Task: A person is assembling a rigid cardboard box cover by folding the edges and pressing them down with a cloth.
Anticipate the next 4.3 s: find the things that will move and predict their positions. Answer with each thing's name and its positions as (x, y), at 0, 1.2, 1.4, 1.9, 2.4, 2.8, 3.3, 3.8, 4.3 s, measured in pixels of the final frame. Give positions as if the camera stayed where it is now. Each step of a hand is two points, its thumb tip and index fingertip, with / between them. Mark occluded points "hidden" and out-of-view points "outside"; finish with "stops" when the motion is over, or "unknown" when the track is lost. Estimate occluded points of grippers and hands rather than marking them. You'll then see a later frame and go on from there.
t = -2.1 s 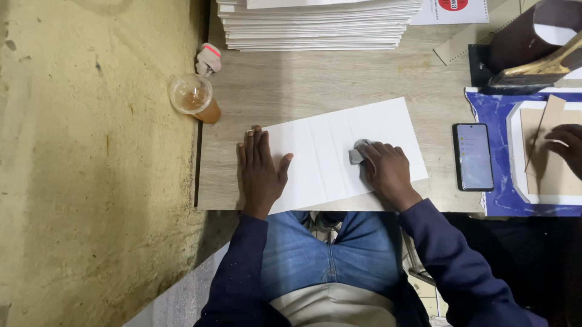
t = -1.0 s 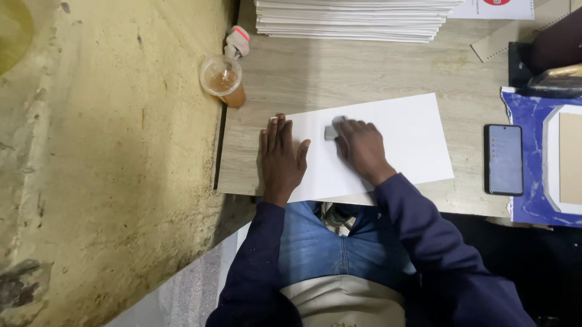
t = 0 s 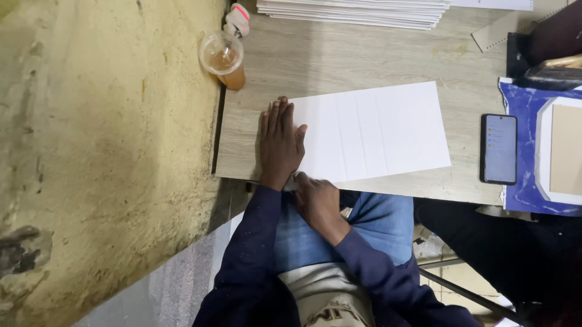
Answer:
grey cloth: (293, 181) (380, 84) (413, 123) (404, 109) (343, 136) (433, 137) (432, 109) (399, 90) (425, 142)
left hand: (308, 130)/(292, 110) (315, 136)/(290, 108) (318, 134)/(291, 108) (316, 134)/(292, 109) (312, 134)/(297, 113) (316, 133)/(295, 114) (316, 135)/(296, 115) stops
right hand: (298, 196)/(300, 183) (385, 95)/(402, 80) (418, 136)/(429, 134) (408, 122)/(416, 120) (348, 151)/(350, 141) (435, 148)/(443, 150) (437, 120)/(446, 120) (404, 100)/(410, 98) (427, 156)/(434, 158)

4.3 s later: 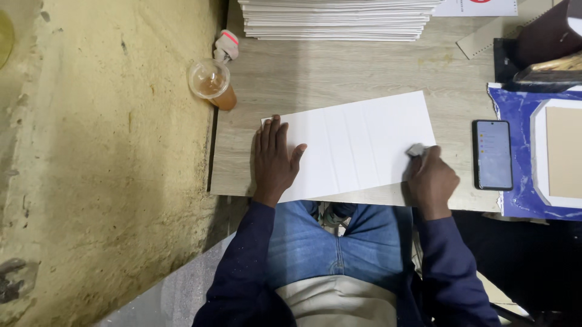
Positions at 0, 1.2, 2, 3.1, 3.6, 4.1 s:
white cardboard cover with finished edges: (349, 147) (349, 148) (352, 149) (354, 160) (352, 84) outside
grey cloth: (416, 151) (428, 129) (252, 192) (236, 172) (266, 173) (269, 171)
left hand: (308, 151)/(286, 131) (303, 148)/(286, 130) (243, 186)/(252, 175) (220, 161)/(238, 158) (277, 168)/(277, 164) (277, 166)/(278, 171)
right hand: (420, 164)/(427, 166) (432, 140)/(440, 140) (307, 221)/(303, 181) (331, 219)/(318, 195) unknown

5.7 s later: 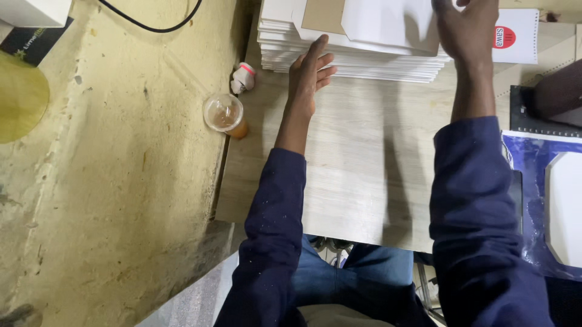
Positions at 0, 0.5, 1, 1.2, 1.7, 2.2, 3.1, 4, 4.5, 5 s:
white cover with brown cardboard panels and flaps: (371, 22) (358, 38) (374, 184) (348, 203) (337, 217) (341, 215) (337, 198) (333, 200) (338, 209) (367, 206)
left hand: (320, 41)/(322, 47) (324, 68)/(316, 68) (330, 207)/(332, 205) (306, 229)/(294, 217) (273, 246)/(260, 234) (348, 189)/(346, 149) (299, 154)/(302, 141) (323, 178)/(312, 148) (310, 177)/(307, 165) (299, 262)/(299, 239)
right hand: outside (454, 83)/(447, 80) (435, 178)/(382, 159) (420, 178)/(392, 175) (422, 177)/(419, 170) (423, 178)/(419, 169) (353, 166)/(365, 145) (335, 169)/(340, 165) (344, 178)/(349, 173) (375, 172)/(379, 172)

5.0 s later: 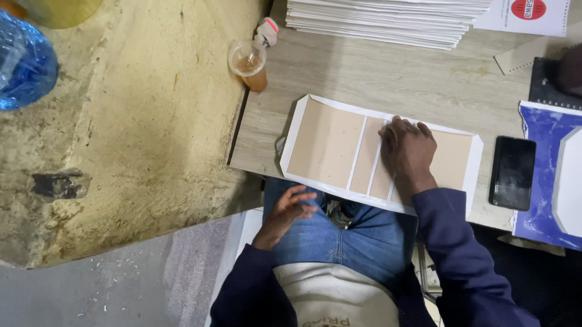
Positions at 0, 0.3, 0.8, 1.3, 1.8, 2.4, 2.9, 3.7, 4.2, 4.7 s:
white cover with brown cardboard panels and flaps: (376, 158) (378, 155) (378, 153) (372, 154) (350, 163) (356, 142) stops
grey cloth: (280, 145) (280, 145) (272, 132) hidden hidden hidden hidden hidden (432, 92) (431, 105)
left hand: (305, 214)/(306, 194) (293, 191)/(306, 184) (259, 136)/(260, 130) (357, 110)/(356, 85) (338, 132)/(332, 133) (330, 113)/(332, 96) (328, 113)/(323, 88) (319, 111)/(317, 97) stops
right hand: (386, 133)/(390, 134) (384, 134)/(390, 134) (384, 133)/(390, 135) (379, 136)/(382, 135) (350, 148)/(348, 132) (368, 136)/(397, 104) (387, 129)/(418, 117) unknown

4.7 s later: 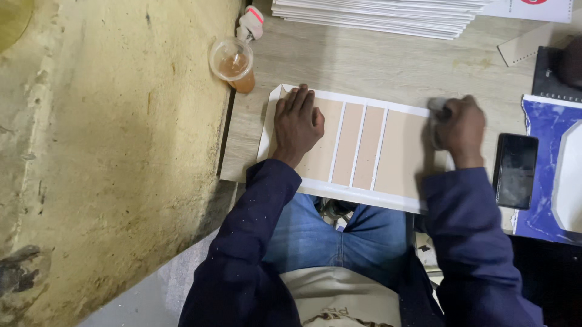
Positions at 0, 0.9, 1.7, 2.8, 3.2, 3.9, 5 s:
white cover with brown cardboard panels and flaps: (360, 148) (361, 149) (351, 183) (429, 146) (367, 162) (365, 165) (368, 167)
grey cloth: (437, 109) (347, 74) (453, 65) stops
left hand: (317, 116)/(314, 99) (318, 115)/(316, 105) (299, 203)/(292, 196) (343, 205)/(343, 198) (297, 127)/(295, 117) (360, 139)/(364, 124) (340, 144)/(341, 126)
right hand: (437, 118)/(439, 121) (346, 90)/(343, 83) (377, 147)/(391, 147) (478, 61)/(505, 70) (440, 127)/(436, 116) (359, 139)/(370, 127) (382, 152)/(398, 140)

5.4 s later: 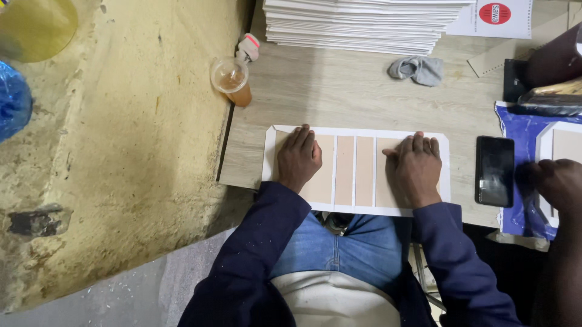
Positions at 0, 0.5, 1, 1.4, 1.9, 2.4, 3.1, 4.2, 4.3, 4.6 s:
white cover with brown cardboard panels and flaps: (355, 171) (354, 172) (352, 173) (347, 171) (354, 172) (347, 183) (337, 182) (333, 187) (331, 190) (330, 192)
grey cloth: (416, 70) (355, 110) (313, 136) (286, 127) (365, 65) stops
left hand: (314, 146)/(313, 137) (311, 149)/(311, 133) (307, 148)/(308, 136) (309, 151)/(310, 157) (285, 219)/(292, 214) (282, 129)/(286, 144) (295, 105)/(297, 102) (287, 120)/(291, 124) (290, 122)/(293, 127) (286, 123)/(287, 138)
right hand: (387, 155)/(410, 143) (361, 112)/(356, 109) (323, 152)/(316, 143) (297, 134)/(294, 130) (364, 141)/(368, 135) (370, 97)/(358, 102) (390, 104)/(387, 100) (382, 113)/(377, 110) (382, 113)/(377, 109) (382, 121)/(375, 119)

